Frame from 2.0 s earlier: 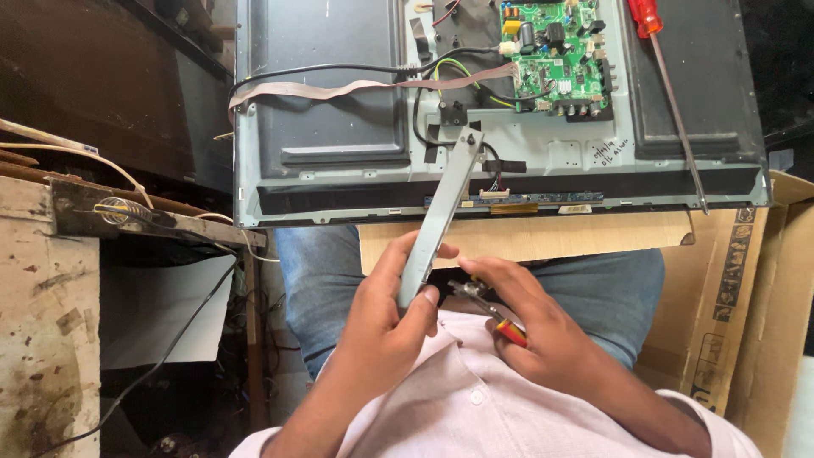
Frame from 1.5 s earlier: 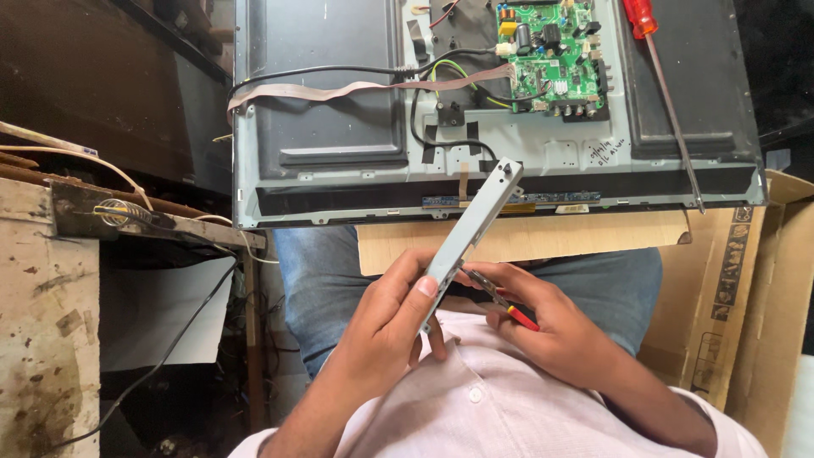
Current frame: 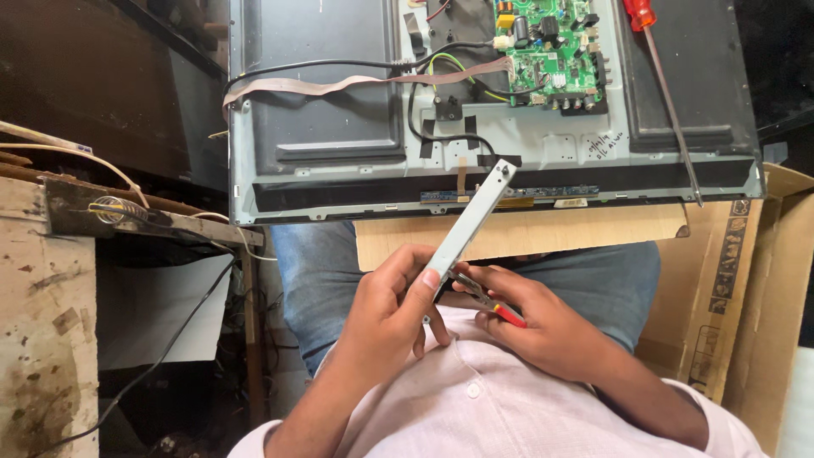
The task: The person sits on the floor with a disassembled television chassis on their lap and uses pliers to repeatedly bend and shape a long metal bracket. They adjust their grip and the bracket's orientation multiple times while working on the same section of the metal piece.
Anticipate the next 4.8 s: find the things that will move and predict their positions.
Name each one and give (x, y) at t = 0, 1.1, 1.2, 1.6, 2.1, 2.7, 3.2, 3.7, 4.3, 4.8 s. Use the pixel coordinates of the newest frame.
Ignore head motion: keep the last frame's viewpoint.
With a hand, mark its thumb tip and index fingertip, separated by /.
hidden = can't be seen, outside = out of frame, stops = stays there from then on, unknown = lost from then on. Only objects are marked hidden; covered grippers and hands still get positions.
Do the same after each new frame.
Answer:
long grey metal bracket: (463, 235) (451, 240) (452, 240) (462, 246) (473, 252) (476, 242) (464, 238) (451, 249) (385, 232) (405, 216)
pliers with red and yellow handles: (490, 303) (482, 302) (482, 305) (484, 306) (487, 309) (490, 308) (482, 294) (473, 295) (418, 275) (427, 260)
left hand: (433, 273)/(449, 268) (438, 311)/(447, 263) (436, 310)/(449, 264) (442, 298)/(459, 262) (436, 305)/(459, 274) (467, 294)/(470, 257) (464, 293)/(456, 264) (444, 292)/(441, 271) (392, 278)/(390, 268) (401, 264)/(400, 255)
right hand: (480, 323)/(458, 265) (465, 311)/(459, 290) (464, 315)/(446, 278) (475, 330)/(453, 281) (488, 329)/(462, 257) (484, 329)/(465, 261) (459, 300)/(452, 290) (485, 313)/(449, 275) (443, 298)/(406, 279) (432, 285)/(424, 264)

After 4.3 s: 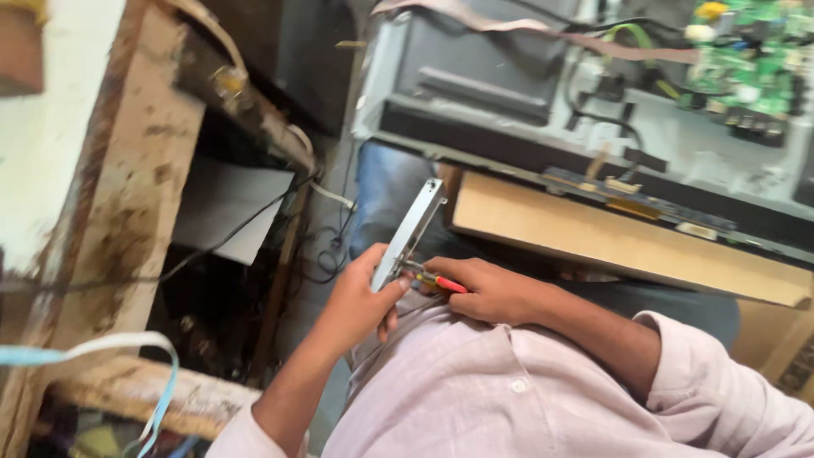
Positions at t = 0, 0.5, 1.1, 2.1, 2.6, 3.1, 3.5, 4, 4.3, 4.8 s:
long grey metal bracket: (407, 234) (427, 220) (440, 208) (414, 205) (409, 200) (404, 208) (404, 209) (399, 212) (410, 214) (409, 209)
pliers with red and yellow handles: (435, 279) (444, 266) (443, 274) (429, 271) (429, 259) (421, 267) (419, 269) (426, 274) (439, 278) (448, 282)
left hand: (410, 279)/(408, 270) (419, 266)/(418, 258) (401, 260)/(395, 242) (404, 261)/(385, 244) (408, 255)/(380, 242) (394, 264)/(371, 250) (388, 264)/(366, 256) (394, 266)/(393, 246) (411, 269)/(412, 238) (416, 275)/(414, 243)
right hand: (459, 302)/(422, 282) (447, 290)/(440, 269) (447, 292)/(412, 260) (419, 295)/(400, 279) (410, 277)/(398, 243) (416, 277)/(390, 247) (407, 280)/(386, 248) (430, 298)/(390, 253) (449, 302)/(415, 239) (459, 308)/(421, 261)

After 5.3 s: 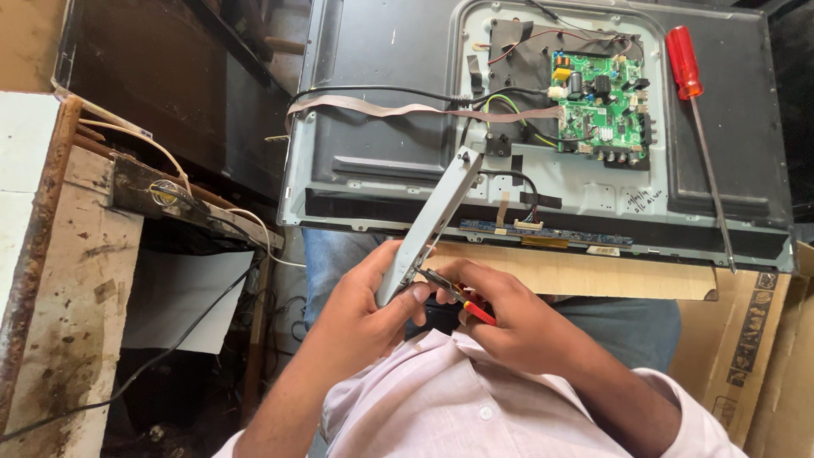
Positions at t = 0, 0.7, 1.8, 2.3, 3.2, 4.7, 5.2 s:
long grey metal bracket: (430, 225) (437, 237) (438, 241) (429, 252) (437, 255) (415, 250) (428, 246)
pliers with red and yellow handles: (459, 298) (458, 304) (450, 305) (441, 314) (449, 325) (440, 317) (451, 310)
left hand: (429, 288)/(432, 260) (433, 301)/(432, 279) (422, 297)/(424, 285) (402, 302)/(402, 294) (404, 309)/(389, 303) (397, 299)/(396, 292) (424, 300)/(425, 287)
right hand: (455, 317)/(426, 284) (457, 320)/(429, 295) (450, 317)/(422, 293) (456, 352)/(412, 311) (448, 345)/(418, 281) (425, 334)/(407, 292) (428, 322)/(421, 299)

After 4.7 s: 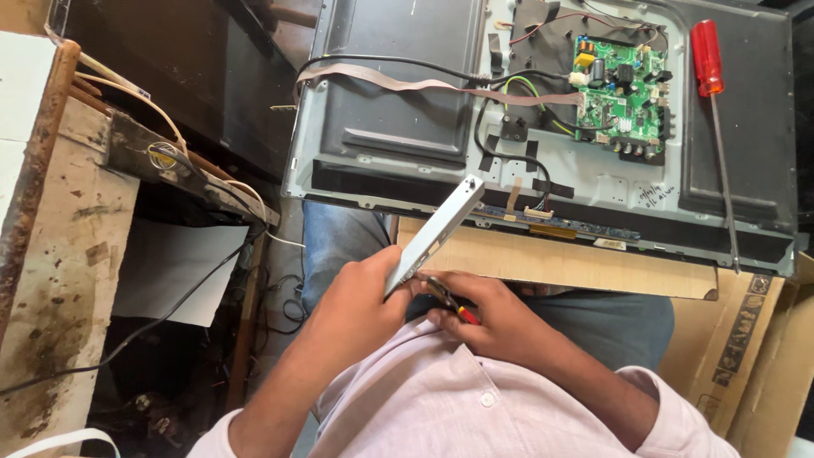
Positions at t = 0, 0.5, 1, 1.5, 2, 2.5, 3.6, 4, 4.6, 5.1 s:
long grey metal bracket: (434, 234) (448, 231) (446, 229) (449, 223) (475, 234) (470, 231) (467, 235) (462, 239) (465, 242) (457, 243)
pliers with red and yellow handles: (453, 304) (466, 297) (463, 296) (468, 288) (479, 299) (473, 296) (467, 301) (458, 303) stops
left hand: (413, 282)/(411, 275) (441, 284)/(442, 271) (437, 284)/(438, 274) (442, 279)/(437, 259) (457, 288)/(443, 276) (453, 282)/(443, 273) (450, 298)/(424, 280) (414, 287)/(406, 283) (429, 295)/(410, 288) (432, 293)/(407, 287)
right hand: (436, 319)/(420, 276) (442, 307)/(436, 284) (439, 310)/(429, 277) (447, 305)/(445, 260) (469, 310)/(447, 275) (466, 301)/(445, 263) (460, 313)/(435, 275) (468, 331)/(448, 274) (468, 333)/(448, 276) (455, 325)/(433, 282)

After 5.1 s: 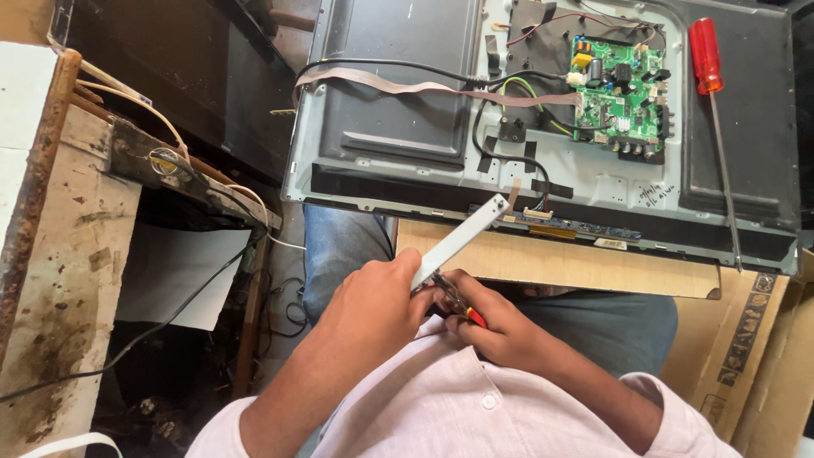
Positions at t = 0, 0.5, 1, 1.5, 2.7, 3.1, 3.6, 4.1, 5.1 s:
pliers with red and yellow handles: (459, 302) (463, 299) (463, 302) (469, 315) (475, 311) (472, 302) (473, 305) stops
left hand: (431, 294)/(406, 288) (436, 286)/(413, 279) (442, 290)/(416, 281) (462, 298)/(420, 283) (451, 295)/(445, 281) (446, 287)/(433, 272) (447, 289)/(434, 280) (454, 294)/(425, 281) (456, 296)/(415, 283)
right hand: (456, 324)/(433, 282) (464, 319)/(444, 265) (471, 322)/(445, 269) (472, 331)/(448, 271) (475, 323)/(444, 280) (445, 306)/(437, 260) (447, 314)/(435, 286) (472, 323)/(449, 268) (457, 331)/(438, 285)

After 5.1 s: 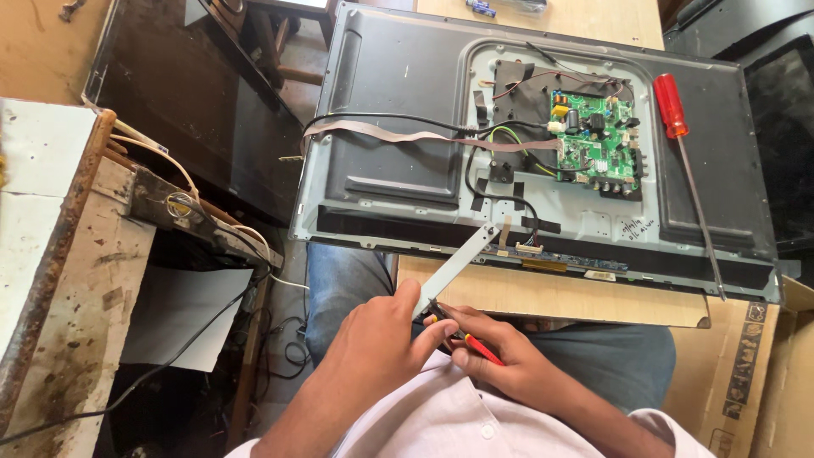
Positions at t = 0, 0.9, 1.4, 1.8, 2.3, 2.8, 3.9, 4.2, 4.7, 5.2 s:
long grey metal bracket: (453, 270) (443, 266) (442, 267) (445, 265) (429, 259) (438, 263) (446, 274) (450, 273) (448, 261) (459, 268)
left hand: (451, 325)/(412, 313) (443, 315)/(408, 313) (438, 319)/(407, 315) (441, 319)/(408, 314) (425, 308)/(418, 290) (429, 312)/(426, 296) (436, 324)/(407, 310) (452, 337)/(410, 313) (442, 310)/(413, 300) (443, 321)/(439, 290)
right hand: (453, 360)/(434, 315) (482, 369)/(446, 304) (480, 371)/(434, 300) (479, 364)/(437, 298) (482, 367)/(433, 305) (477, 367)/(431, 305) (479, 368)/(446, 309) (471, 367)/(442, 306) (461, 358)/(443, 299) (478, 352)/(449, 298)

